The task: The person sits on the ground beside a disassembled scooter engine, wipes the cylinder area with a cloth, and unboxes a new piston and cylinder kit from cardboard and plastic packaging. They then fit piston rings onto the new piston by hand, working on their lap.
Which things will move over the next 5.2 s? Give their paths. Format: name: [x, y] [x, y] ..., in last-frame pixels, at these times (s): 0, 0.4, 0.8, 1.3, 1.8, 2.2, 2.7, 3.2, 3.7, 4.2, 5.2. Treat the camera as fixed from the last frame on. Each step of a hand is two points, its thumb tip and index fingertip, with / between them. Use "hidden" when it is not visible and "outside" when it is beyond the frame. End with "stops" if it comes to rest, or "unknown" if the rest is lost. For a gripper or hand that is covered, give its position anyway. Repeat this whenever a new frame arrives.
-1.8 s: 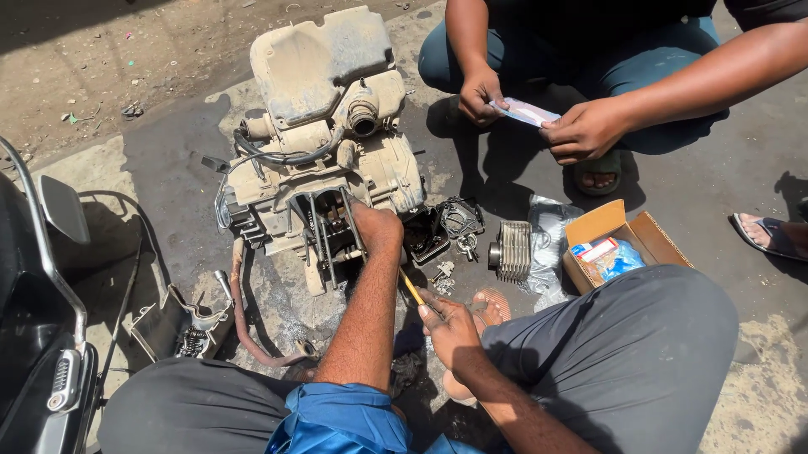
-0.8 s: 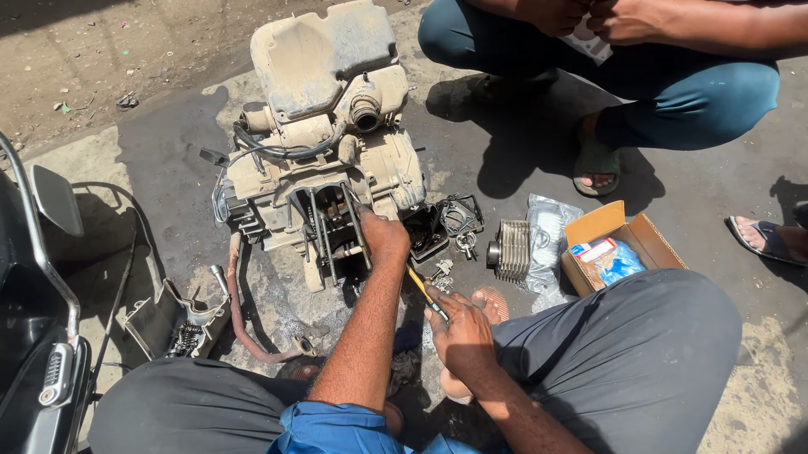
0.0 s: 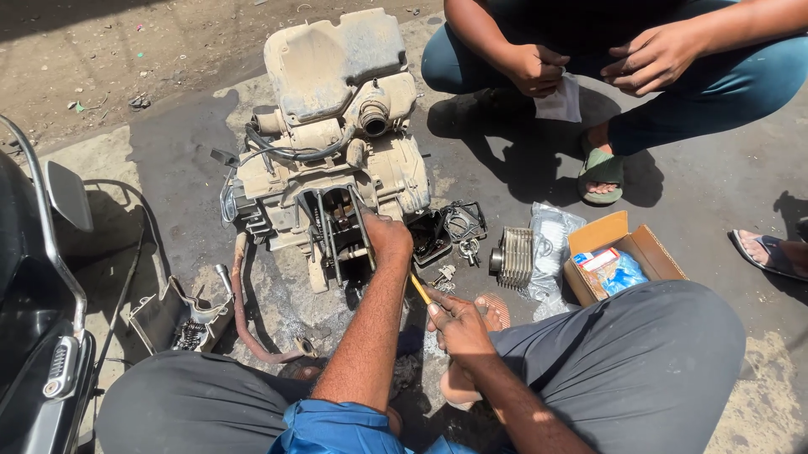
yellow screwdriver with green handle: [419, 289] [416, 288] [417, 288] [418, 262] [422, 263] [422, 257] [420, 262] [414, 291] [531, 279] [593, 244] [587, 161]
timing chain: hidden hidden hidden [305, 233] [305, 233] [305, 233] [305, 233] [305, 233] [305, 233] [311, 239] [290, 246]
left hand: [391, 225]/[375, 211] [389, 222]/[375, 209] [405, 266]/[383, 249] [331, 241]/[332, 233] [371, 254]/[358, 227] [368, 252]/[361, 233] [366, 250]/[358, 224] [292, 259]/[291, 251] [304, 290]/[298, 284] [365, 294]/[337, 269] [296, 280]/[278, 255]
right hand: [429, 308]/[424, 293] [424, 308]/[417, 291] [442, 322]/[439, 307] [426, 308]/[426, 290] [421, 307]/[420, 289] [424, 303]/[422, 285] [424, 309]/[424, 289] [422, 336]/[421, 315] [544, 330]/[535, 303] [613, 296]/[612, 270] unknown

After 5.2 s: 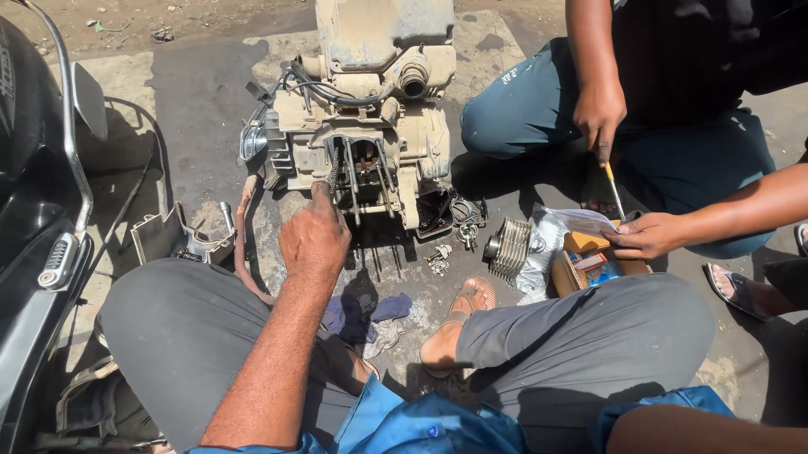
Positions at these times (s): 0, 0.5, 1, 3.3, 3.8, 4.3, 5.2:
timing chain: [336, 177] [338, 178] [339, 204] stops
dark blue rag: [366, 313] [366, 313] [388, 315] [342, 315] stops
open cardboard box: [596, 265] [596, 265] [596, 265] [596, 265] [596, 265] [596, 265] [617, 277]
small red and white packet: [590, 261] [590, 261] [590, 261] [592, 259] [550, 299] stops
small clear parts pouch: hidden hidden hidden hidden [602, 268] [582, 298] [518, 309]
blue plastic bag: [603, 275] [603, 275] [603, 275] [603, 275] [603, 275] [603, 275] [631, 277]
left hand: [327, 216]/[315, 189] [345, 231]/[331, 200] [339, 262]/[342, 242] unknown

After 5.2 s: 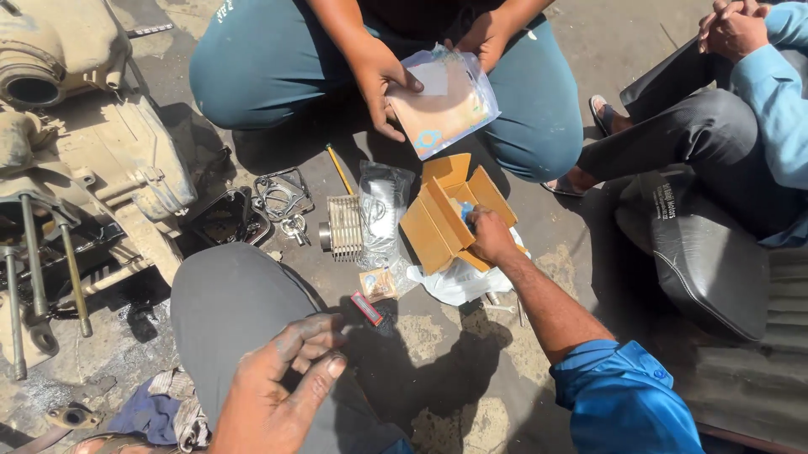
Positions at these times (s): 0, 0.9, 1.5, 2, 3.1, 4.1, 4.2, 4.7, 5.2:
open cardboard box: [454, 217] [440, 437] stops
blue plastic bag: [466, 212] [427, 395] outside outside outside hidden hidden outside [402, 443]
new silver cylinder block: [466, 214] [397, 332] outside outside outside outside outside [312, 390] [333, 373]
left hand: [331, 358]/[324, 317] [345, 303]/[392, 292] outside/[217, 389] outside outside outside outside outside outside/[317, 401]
right hand: [459, 240]/[463, 225] [452, 403]/[472, 391] outside outside outside outside outside [371, 396]/[342, 372] [394, 324]/[387, 302]

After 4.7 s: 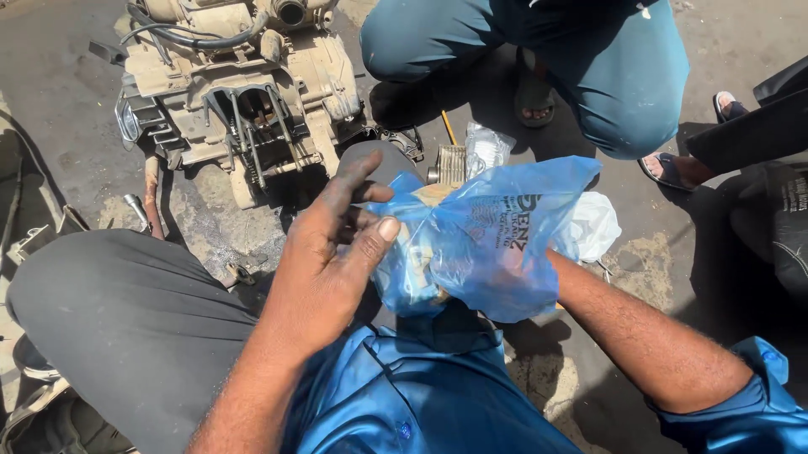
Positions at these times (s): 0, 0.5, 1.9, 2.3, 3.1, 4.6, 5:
blue plastic bag: [473, 240] [518, 223] [566, 254] [705, 198] [558, 219] [521, 348] [521, 348]
new silver cylinder block: [423, 259] [452, 226] [526, 265] [522, 294] [643, 348] [395, 271] [386, 280]
flat brown paper envelope: hidden hidden hidden [510, 286] [662, 329] [378, 269] [377, 289]
new silver piston: hidden hidden hidden hidden [633, 349] [414, 268] [401, 270]
left hand: [408, 240]/[395, 161] [456, 273]/[444, 229] [533, 198]/[523, 201] [590, 117]/[572, 148] [471, 173]/[460, 193] [355, 272]/[363, 243] [348, 263]/[371, 254]
right hand: [469, 274]/[449, 249] [500, 209]/[493, 201] [551, 250]/[523, 231] [566, 252]/[542, 238] [635, 313]/[626, 306] [403, 233]/[387, 206] [392, 281]/[372, 264]

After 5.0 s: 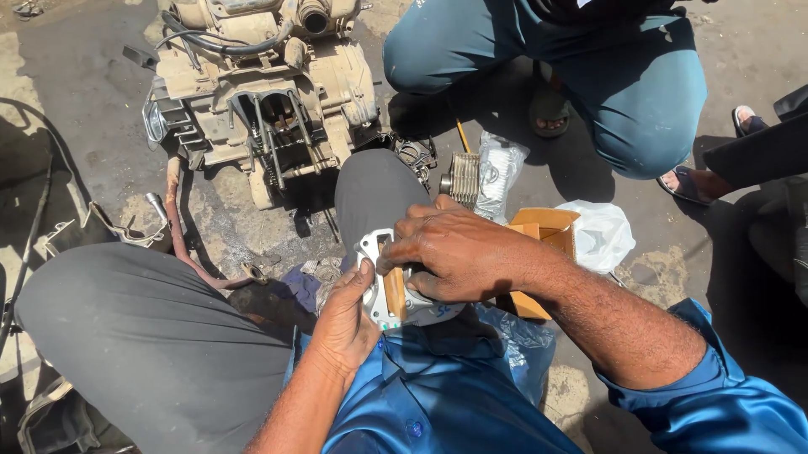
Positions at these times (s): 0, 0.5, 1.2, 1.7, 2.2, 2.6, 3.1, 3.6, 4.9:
new silver cylinder block: [401, 280] [383, 275] [406, 285] [401, 285] [405, 283] [397, 282] [407, 279] [420, 298] [440, 313]
flat brown paper envelope: [394, 288] [498, 213] hidden hidden [469, 282] stops
steel piston pin: hidden [398, 276] [432, 290] [428, 284] [446, 265] hidden hidden hidden hidden
new silver piston: [417, 271] [402, 273] [436, 286] [432, 285] [428, 281] [422, 280] [440, 274] [489, 276] [444, 219]
left hand: [365, 262]/[387, 255] [339, 255]/[370, 246] [354, 266]/[379, 257] [348, 271]/[377, 259] [345, 265]/[377, 254] [345, 261]/[375, 251] [355, 260]/[388, 248] [359, 265]/[393, 261] [465, 233]/[444, 198]
right hand: [409, 280]/[389, 262] [522, 227]/[513, 210] [458, 318]/[454, 283] [455, 326]/[428, 291] [464, 270]/[470, 266] [497, 267]/[498, 255] [436, 312]/[444, 282] [479, 298]/[491, 288] [476, 187]/[453, 214]

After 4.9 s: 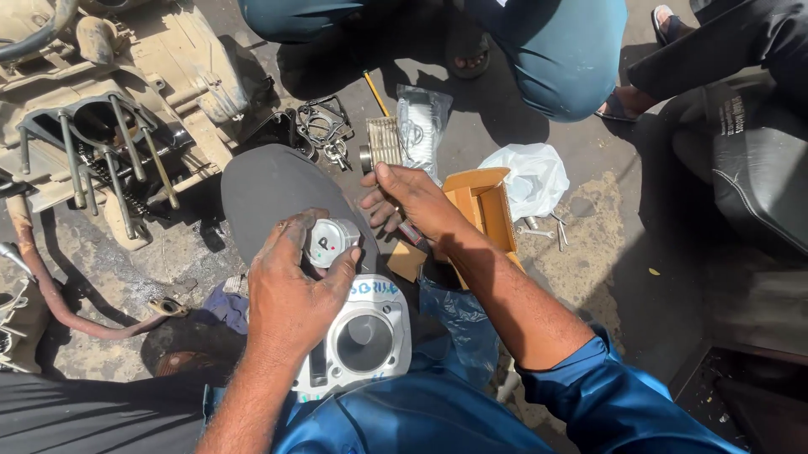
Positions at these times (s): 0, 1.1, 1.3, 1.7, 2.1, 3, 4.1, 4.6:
flat brown paper envelope: [405, 261] [399, 213] [373, 175] [375, 175] [383, 226] [311, 331] [202, 365] [192, 340]
new silver piston: [331, 242] [312, 204] [321, 204] [307, 208] [320, 197] [312, 196] stops
left hand: [359, 254]/[327, 215] [317, 247]/[303, 177] [326, 228]/[300, 180] [289, 237]/[277, 163] [296, 232]/[309, 176] [318, 347]/[306, 280] [231, 390]/[191, 253] [140, 346]/[201, 282]
right hand: [376, 177]/[361, 208] [392, 240]/[415, 206] [373, 213]/[387, 160] [387, 223]/[378, 151] [448, 246]/[368, 191] [338, 296]/[318, 239] [410, 114]/[390, 112] [414, 143]/[415, 135]

